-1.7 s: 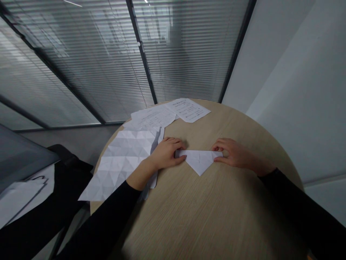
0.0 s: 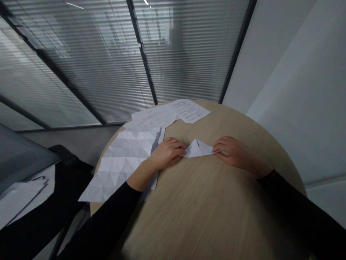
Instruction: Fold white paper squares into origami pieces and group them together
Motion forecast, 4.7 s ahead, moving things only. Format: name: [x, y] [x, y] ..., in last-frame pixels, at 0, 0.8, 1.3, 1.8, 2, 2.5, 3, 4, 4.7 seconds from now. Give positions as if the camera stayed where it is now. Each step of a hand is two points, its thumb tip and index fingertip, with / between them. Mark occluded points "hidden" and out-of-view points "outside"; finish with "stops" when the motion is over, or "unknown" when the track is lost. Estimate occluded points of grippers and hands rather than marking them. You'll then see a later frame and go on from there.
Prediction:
left hand: [182, 155]/[186, 156] [185, 154]/[177, 151] [186, 156]/[178, 152] [186, 155]/[182, 155] [186, 155]/[183, 156] [186, 155]/[183, 156] [186, 155]/[183, 155] [187, 158]/[185, 155] [184, 156]/[187, 155]
right hand: [215, 152]/[213, 155] [213, 152]/[218, 147] [213, 152]/[219, 149] [213, 152]/[217, 149] [213, 153]/[214, 148] [213, 153]/[215, 149] [214, 153]/[214, 148] [221, 164]/[208, 152] [220, 164]/[211, 162]

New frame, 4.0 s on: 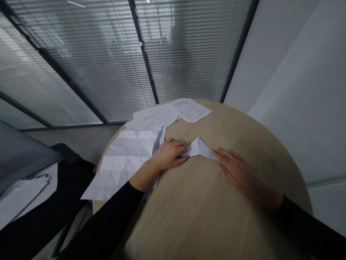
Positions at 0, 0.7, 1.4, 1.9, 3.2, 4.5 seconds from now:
folded white origami paper: [200, 149] [199, 149] [197, 144] [197, 144] [198, 139] [201, 149]
left hand: [188, 157]/[186, 154] [185, 156]/[188, 154] [191, 153]/[193, 150] [194, 152]/[190, 151] [190, 141]/[189, 136] [189, 151]/[195, 148]
right hand: [222, 164]/[209, 152] [221, 163]/[212, 161] [215, 148]/[207, 146] [215, 148]/[206, 148] [196, 141]/[198, 141] [214, 151]/[201, 146]

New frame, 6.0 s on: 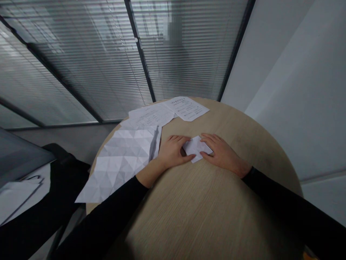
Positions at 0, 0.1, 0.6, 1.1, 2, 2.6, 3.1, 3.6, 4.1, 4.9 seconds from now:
left hand: [195, 157]/[192, 142] [195, 157]/[192, 142] [194, 158]/[193, 139] [195, 159]/[196, 139] [195, 158]/[192, 146] [194, 155]/[192, 149] [190, 147]/[190, 148] [186, 146]/[189, 145] [187, 150]/[192, 149] [189, 151]/[194, 148]
right hand: [202, 152]/[198, 141] [201, 153]/[198, 139] [201, 151]/[200, 134] [201, 151]/[199, 136] [201, 155]/[198, 157] [202, 156]/[198, 157] [206, 146]/[202, 142] [207, 146]/[200, 144] [206, 154]/[191, 146] [205, 152]/[197, 137]

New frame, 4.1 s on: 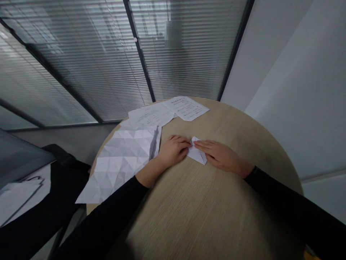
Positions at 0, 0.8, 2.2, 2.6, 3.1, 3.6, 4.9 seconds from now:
folded white origami paper: [198, 151] [198, 149] [200, 148] [200, 149] [201, 150] [200, 140] [198, 153]
left hand: [187, 149]/[192, 148] [189, 151]/[194, 147] [194, 156]/[194, 147] [191, 149]/[192, 147] [187, 155]/[196, 145] [190, 143]/[187, 146] [186, 151]/[188, 151]
right hand: [206, 154]/[191, 145] [205, 151]/[197, 137] [210, 149]/[197, 140] [206, 149]/[200, 145] [206, 143]/[204, 146] [210, 145]/[207, 142] [210, 151]/[206, 152]

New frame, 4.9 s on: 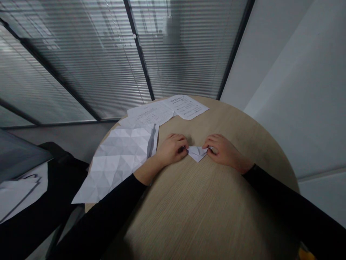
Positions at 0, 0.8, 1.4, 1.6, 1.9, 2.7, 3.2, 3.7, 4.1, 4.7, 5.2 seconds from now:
folded white origami paper: [197, 152] [195, 154] [198, 154] [198, 151] [196, 150] [193, 146] [194, 143] stops
left hand: [185, 150]/[187, 150] [190, 150]/[188, 150] [189, 148]/[187, 149] [189, 148]/[187, 149] [189, 148]/[187, 149] [193, 149]/[190, 145] [189, 144]/[188, 146] stops
right hand: [209, 150]/[205, 151] [202, 157]/[189, 151] [204, 185]/[190, 164] [203, 178]/[192, 158] [203, 164]/[195, 148] [200, 144]/[196, 143] [200, 144]/[199, 145] stops

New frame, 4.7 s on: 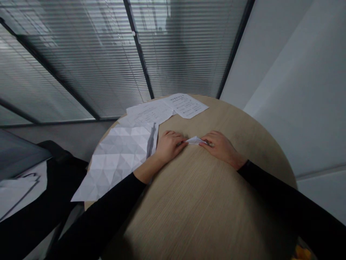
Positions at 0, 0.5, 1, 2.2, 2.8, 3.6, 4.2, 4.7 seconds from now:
left hand: [188, 143]/[186, 144] [188, 143]/[186, 143] [187, 144]/[189, 143] [186, 143]/[187, 141] [187, 142]/[188, 139] [187, 141]/[190, 142] [190, 145]/[189, 135] [186, 145]/[187, 136]
right hand: [199, 144]/[200, 144] [199, 144]/[198, 144] [200, 144]/[198, 145] [198, 145]/[198, 146] [201, 141]/[197, 135] [197, 148]/[191, 147] [196, 144]/[195, 147] [195, 140]/[196, 142]

